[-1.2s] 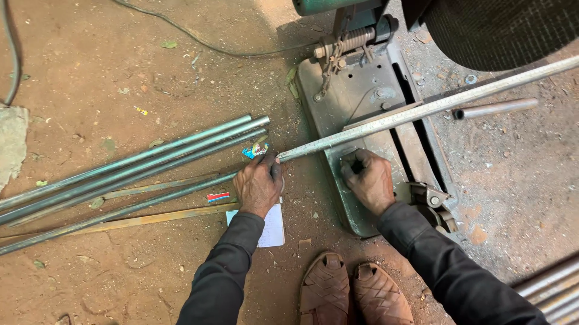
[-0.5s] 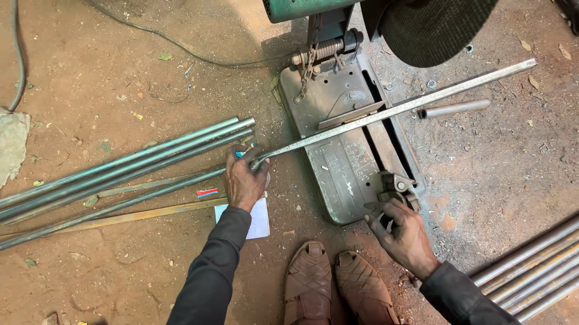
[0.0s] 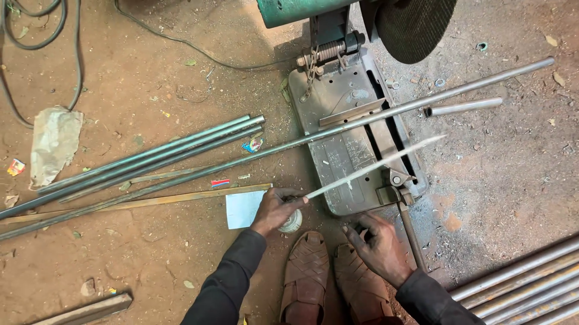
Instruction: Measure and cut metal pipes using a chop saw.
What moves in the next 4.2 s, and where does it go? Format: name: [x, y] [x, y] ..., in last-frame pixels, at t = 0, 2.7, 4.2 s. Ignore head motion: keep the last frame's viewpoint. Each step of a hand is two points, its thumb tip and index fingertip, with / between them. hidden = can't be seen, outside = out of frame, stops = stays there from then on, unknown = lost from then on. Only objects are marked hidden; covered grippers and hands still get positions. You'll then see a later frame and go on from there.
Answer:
round tape measure: [290, 219] [300, 210] [300, 210]
long steel pipe: [172, 183] [197, 165] [193, 170]
chop saw with green motor: [348, 32] [395, 25] [370, 101]
left hand: [307, 203]/[303, 197] [254, 160]/[239, 164] [258, 163]/[234, 172]
right hand: [349, 230]/[351, 228] outside [422, 167]/[441, 101]

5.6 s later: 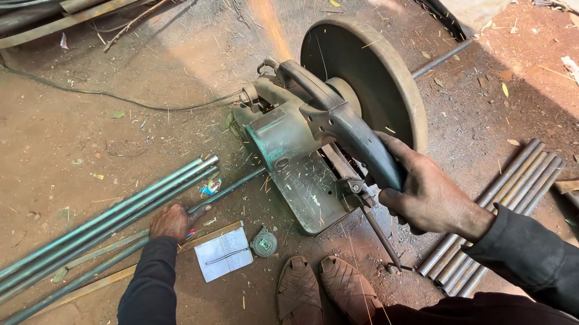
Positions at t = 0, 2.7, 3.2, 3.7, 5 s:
long steel pipe: [140, 244] outside outside [76, 301] [129, 273]
short cut piece of steel pipe: hidden [390, 93] [390, 93] [390, 93] [420, 105]
chop saw with green motor: [326, 126] hidden [292, 63] stops
left hand: [209, 209]/[187, 220] [69, 316]/[35, 318] [108, 309]/[87, 312] [142, 260]/[116, 244] [190, 264]/[147, 239]

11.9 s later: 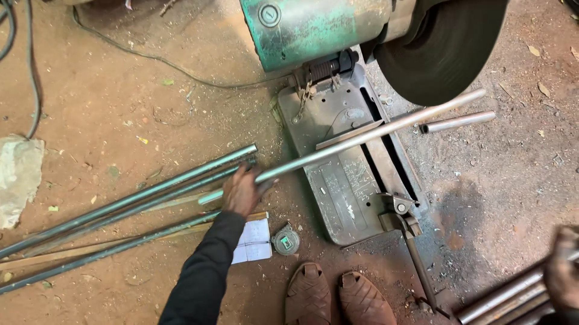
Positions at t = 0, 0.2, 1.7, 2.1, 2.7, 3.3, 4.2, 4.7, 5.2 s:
round tape measure: [286, 241] [286, 241] hidden hidden [231, 203] [248, 203] [255, 205] stops
medium-length shiny steel pipe: [342, 145] [383, 131] [354, 143] [357, 141] [358, 142] [386, 133] stops
small white chalk piece: [323, 190] [323, 190] [323, 190] [323, 190] [323, 190] [323, 190] [325, 219] [327, 237] [324, 238]
left hand: [275, 182]/[263, 169] [305, 170]/[287, 156] unknown
right hand: [555, 240]/[557, 239] [450, 212]/[470, 194] [531, 114]/[521, 112] [438, 112]/[432, 122] [432, 114]/[425, 123] [414, 135]/[414, 135] [338, 202]/[332, 188] [330, 243]/[332, 234] [328, 243]/[329, 232]

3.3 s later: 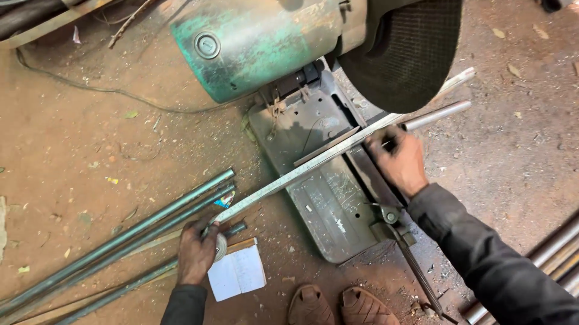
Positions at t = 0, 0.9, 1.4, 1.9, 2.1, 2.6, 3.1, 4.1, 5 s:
round tape measure: [215, 244] [223, 245] [225, 242] [224, 244] [227, 244] [251, 239] stops
medium-length shiny steel pipe: [342, 147] [342, 145] [342, 145] [342, 145] [342, 145] [351, 138] stops
small white chalk piece: [308, 209] [305, 242] [304, 263] [301, 265] [304, 256] [291, 202] [289, 197] [283, 197] [305, 222]
left hand: [214, 223]/[208, 216] [223, 226]/[222, 213] [225, 225]/[224, 210] [224, 225]/[224, 211] [227, 224]/[226, 211] [249, 220]/[248, 209] stops
right hand: [369, 145]/[369, 145] [308, 225]/[299, 211] [306, 271]/[307, 260] [304, 271]/[304, 259] [307, 257]/[307, 253] [294, 206]/[292, 199] [291, 201]/[296, 199] [285, 201]/[288, 198] [311, 226]/[311, 217]

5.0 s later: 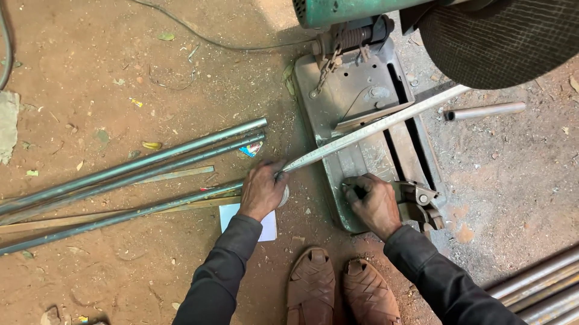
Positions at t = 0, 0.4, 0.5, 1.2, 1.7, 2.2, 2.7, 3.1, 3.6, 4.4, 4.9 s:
round tape measure: [280, 192] [278, 193] [278, 194] [277, 193] [283, 222] [286, 239] [290, 255] stops
medium-length shiny steel pipe: [416, 108] [423, 108] [423, 109] [427, 106] [419, 110] [421, 111] [423, 114] [466, 149] [406, 104] [237, 218] [286, 158]
left hand: [285, 173]/[284, 160] [285, 175]/[283, 161] [284, 175]/[283, 161] [289, 175]/[283, 164] [306, 199]/[301, 193] [311, 220]/[296, 203] [314, 182]/[298, 179] [317, 211]/[310, 206] [217, 214]/[230, 190] [269, 226]/[237, 216] [292, 168]/[268, 166]
right hand: [348, 191]/[348, 183] [364, 212]/[367, 202] [369, 219]/[372, 209] [375, 238]/[374, 229] [364, 246]/[363, 239] [363, 241]/[361, 232] [370, 219]/[367, 207] [432, 164]/[435, 157] [349, 176]/[368, 142] [342, 179]/[323, 169] unknown

